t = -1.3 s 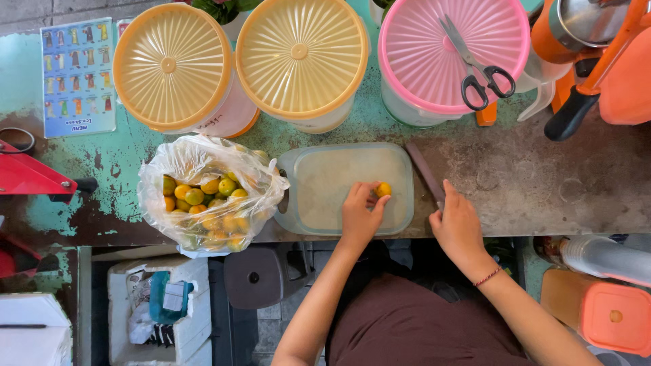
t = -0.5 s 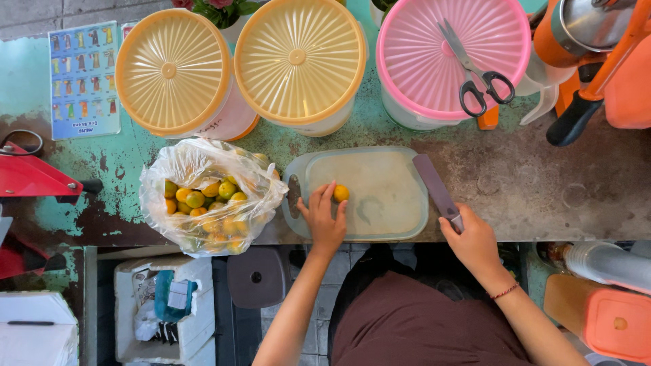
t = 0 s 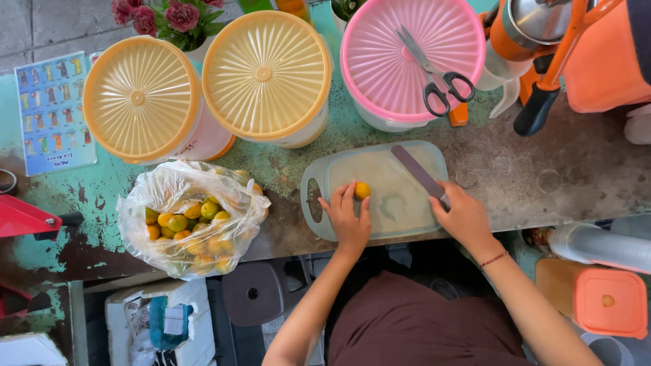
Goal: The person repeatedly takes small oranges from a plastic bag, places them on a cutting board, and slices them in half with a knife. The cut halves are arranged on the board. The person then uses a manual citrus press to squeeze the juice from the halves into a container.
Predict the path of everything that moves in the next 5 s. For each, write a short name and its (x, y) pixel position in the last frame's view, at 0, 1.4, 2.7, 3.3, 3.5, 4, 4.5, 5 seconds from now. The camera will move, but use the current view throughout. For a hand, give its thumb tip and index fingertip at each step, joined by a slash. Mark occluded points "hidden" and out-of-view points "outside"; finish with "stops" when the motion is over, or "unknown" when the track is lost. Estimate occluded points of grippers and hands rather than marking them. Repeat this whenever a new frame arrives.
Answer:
purple kitchen knife: (422, 176) (391, 199) (454, 183) (432, 184) (420, 199) (391, 204) (376, 190) (378, 199)
small orange: (362, 190) (383, 190) (393, 178) stops
small yellow-green orange: hidden hidden hidden hidden (274, 240) (381, 205) stops
left hand: (367, 200)/(355, 182) (384, 195)/(376, 188) (204, 212)/(195, 207) (213, 215)/(197, 198) (280, 255)/(274, 229) (384, 211)/(376, 199) (383, 208)/(376, 206) (378, 207)/(370, 203)
right hand: (431, 199)/(438, 180) (409, 224)/(417, 225) (466, 212)/(470, 221) (450, 210)/(459, 215) (443, 223)/(447, 221) (414, 232)/(422, 232) (395, 218)/(401, 218) (402, 225)/(408, 224)

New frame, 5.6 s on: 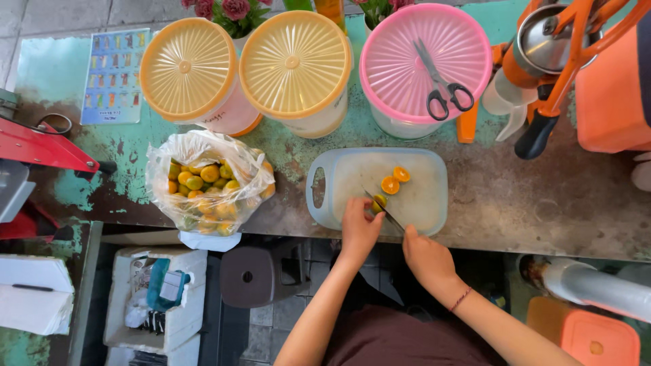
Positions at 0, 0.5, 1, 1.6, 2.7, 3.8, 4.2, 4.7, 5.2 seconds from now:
purple kitchen knife: (388, 213) (401, 202) (392, 195) (395, 202) (378, 197) (381, 194) (453, 217) (440, 223) (422, 223)
small orange: (396, 180) (397, 175) (382, 153) (382, 153) (382, 153) (382, 153) (393, 144) (379, 168) (370, 176)
small yellow-green orange: (378, 203) (375, 198) (385, 186) (397, 187) stops
small orange: hidden hidden hidden (233, 197) (370, 196) (374, 192) stops
left hand: (382, 213)/(372, 202) (368, 203)/(368, 187) (212, 180)/(207, 169) (240, 221)/(239, 196) (374, 203)/(367, 200) (364, 201)/(366, 190) (404, 156)/(389, 138) (378, 174)/(379, 162) (359, 173)/(360, 159)
right hand: (406, 235)/(413, 235) (414, 229)/(423, 235) (406, 220)/(416, 225) (406, 226)/(415, 231) (389, 228)/(395, 232) (392, 224)/(400, 229) (452, 246)/(456, 255) (445, 253)/(453, 263) (438, 245)/(442, 252)

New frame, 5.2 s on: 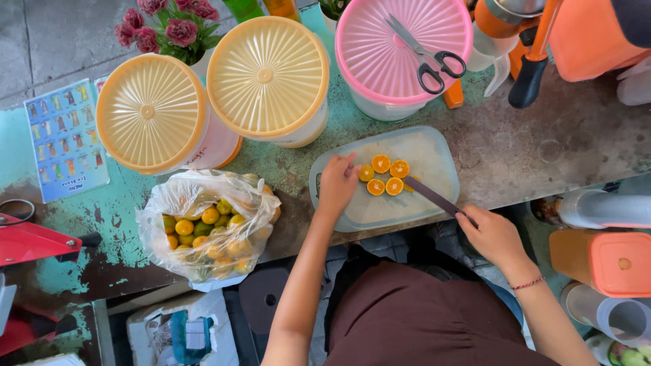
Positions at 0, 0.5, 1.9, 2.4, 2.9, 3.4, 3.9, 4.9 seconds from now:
purple kitchen knife: (435, 198) (384, 186) (396, 194) (388, 200) (361, 186) (364, 184) (378, 196) (387, 192)
small yellow-green orange: hidden hidden (343, 198) (372, 194) (374, 196) (373, 191) (374, 176) (374, 176)
left hand: (360, 167)/(356, 153) (273, 204)/(261, 191) (346, 204)/(345, 183) (375, 200)/(367, 196) (374, 204)/(367, 200) (370, 205)/(366, 195) (277, 214)/(276, 202) (354, 201)/(349, 180)
right hand: (458, 216)/(464, 221) (411, 201)/(417, 202) (422, 215)/(426, 213) (410, 224)/(420, 226) (383, 213)/(389, 211) (390, 202)/(396, 201) (401, 212)/(413, 215) (409, 216)/(421, 220)

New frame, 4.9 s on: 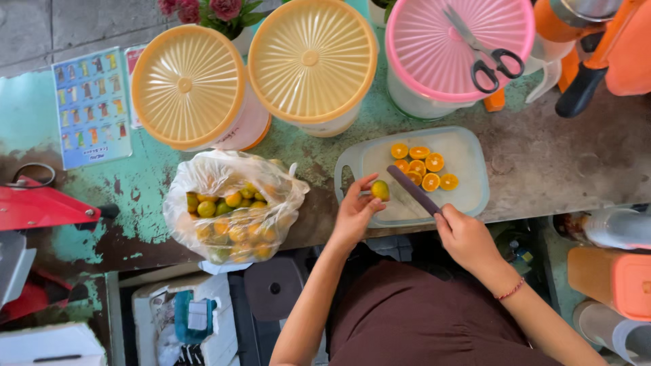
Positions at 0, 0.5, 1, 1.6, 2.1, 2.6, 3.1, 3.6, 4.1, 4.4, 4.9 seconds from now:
purple kitchen knife: (415, 191) (408, 192) (395, 184) (414, 166) (414, 187) (395, 181) (411, 191) (405, 192) (414, 189) (406, 193) (400, 197)
plastic bag of small oranges: (234, 207) (234, 207) (234, 207) (234, 207) (234, 207) (234, 207) (234, 207) (234, 200) (221, 208) stops
small yellow-green orange: (379, 190) (393, 185) (393, 186) (396, 181) (388, 188) (390, 184) (395, 177) stops
small greenish orange: hidden hidden hidden hidden hidden hidden hidden hidden (274, 230) (357, 201) (379, 189)
left hand: (381, 198)/(378, 175) (395, 190)/(387, 183) (393, 188)/(385, 186) (382, 188)/(381, 174) (353, 211)/(349, 194) (387, 196)/(380, 184) (372, 190)/(365, 172) (197, 181)/(185, 169) (278, 245)/(262, 209) (365, 213)/(356, 188) (385, 199)/(373, 183)
right hand: (436, 218)/(448, 223) (429, 220)/(437, 221) (416, 214)/(423, 212) (434, 193)/(444, 197) (427, 215)/(438, 219) (409, 210)/(417, 210) (434, 215)/(445, 218) (430, 211)/(440, 212) (436, 209)/(446, 212) (431, 216)/(441, 221) (422, 222)/(430, 223)

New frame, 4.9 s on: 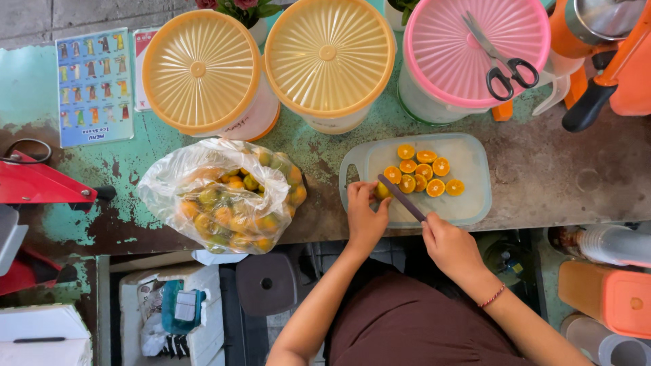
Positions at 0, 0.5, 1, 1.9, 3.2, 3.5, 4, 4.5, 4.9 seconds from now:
purple kitchen knife: (403, 198) (378, 175) (378, 186) (395, 189) (296, 191) (286, 189) (292, 184) (338, 168) (397, 200)
left hand: (388, 199)/(377, 183) (386, 198)/(376, 189) (380, 203)/(370, 188) (262, 217)/(235, 211) (238, 245)/(166, 217) (178, 232)/(157, 230) (203, 225)/(196, 201) (187, 215)/(186, 196) (247, 249)/(228, 220)
right hand: (423, 225)/(431, 227) (395, 203)/(403, 204) (404, 214)/(407, 209) (416, 211)/(426, 214) (326, 207)/(336, 203) (316, 201)/(326, 198) (322, 198)/(332, 198) (363, 188)/(374, 191) (419, 218)/(430, 221)

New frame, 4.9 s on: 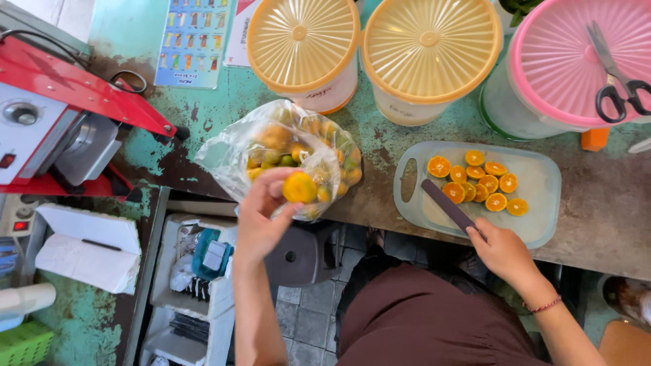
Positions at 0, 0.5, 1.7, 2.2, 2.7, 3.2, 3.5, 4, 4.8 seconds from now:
purple kitchen knife: (450, 206) (453, 209) (423, 196) (423, 197) (499, 205) (500, 202) (488, 189) (456, 212) (442, 212)
small orange: (299, 188) (435, 207) (429, 203) (429, 200) (438, 184) (438, 175) stops
small yellowish orange: hidden hidden hidden hidden hidden hidden hidden (408, 198) (432, 207)
left hand: (305, 208)/(294, 177) (440, 218)/(433, 195) (429, 211)/(420, 204) (430, 217)/(420, 205) (443, 183)/(448, 145) (266, 162)/(262, 154) (259, 181)/(258, 163) (412, 210)/(410, 187) (431, 216)/(424, 208)
right hand: (469, 229)/(479, 235) (470, 239)/(480, 246) (437, 226)/(445, 227) (441, 227)/(447, 225) (504, 237)/(511, 247) (505, 231)/(511, 241) (497, 219)/(506, 227) (473, 244)/(483, 249) (456, 243)/(464, 246)

